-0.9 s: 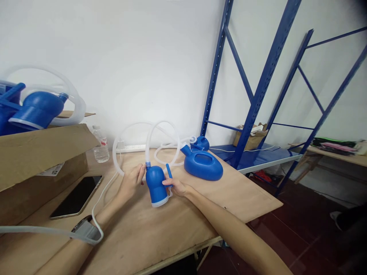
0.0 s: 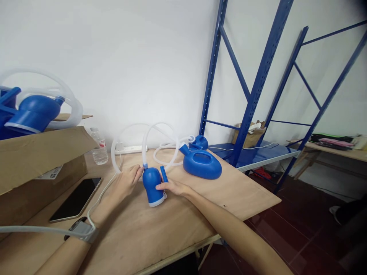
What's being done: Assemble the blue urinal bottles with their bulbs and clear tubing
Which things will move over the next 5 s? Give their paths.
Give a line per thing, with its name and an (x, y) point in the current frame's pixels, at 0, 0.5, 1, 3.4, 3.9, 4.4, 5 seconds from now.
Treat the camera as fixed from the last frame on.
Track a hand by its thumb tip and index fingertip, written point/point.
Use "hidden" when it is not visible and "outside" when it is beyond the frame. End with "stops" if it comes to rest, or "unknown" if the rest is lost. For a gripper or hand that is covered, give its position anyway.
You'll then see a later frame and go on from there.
blue urinal bulb with clear tubing: (153, 186) (154, 185) (154, 185) (161, 199) (163, 199) stops
left hand: (140, 170)/(140, 175) (143, 167)/(142, 176) (143, 165)/(141, 175) (154, 174)/(150, 185) (155, 174)/(153, 186) (156, 176)/(155, 181) (158, 178)/(155, 186)

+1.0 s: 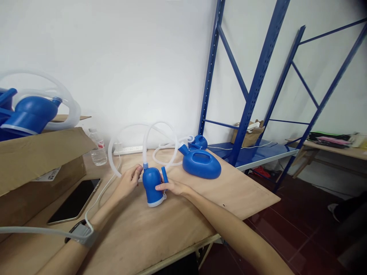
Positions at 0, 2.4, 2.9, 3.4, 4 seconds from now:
blue urinal bulb with clear tubing: (153, 186) (161, 200) (163, 200) stops
left hand: (143, 166)/(141, 176) (153, 174)/(150, 186) (154, 174)/(152, 187) (155, 177)/(154, 181) (157, 178)/(155, 186)

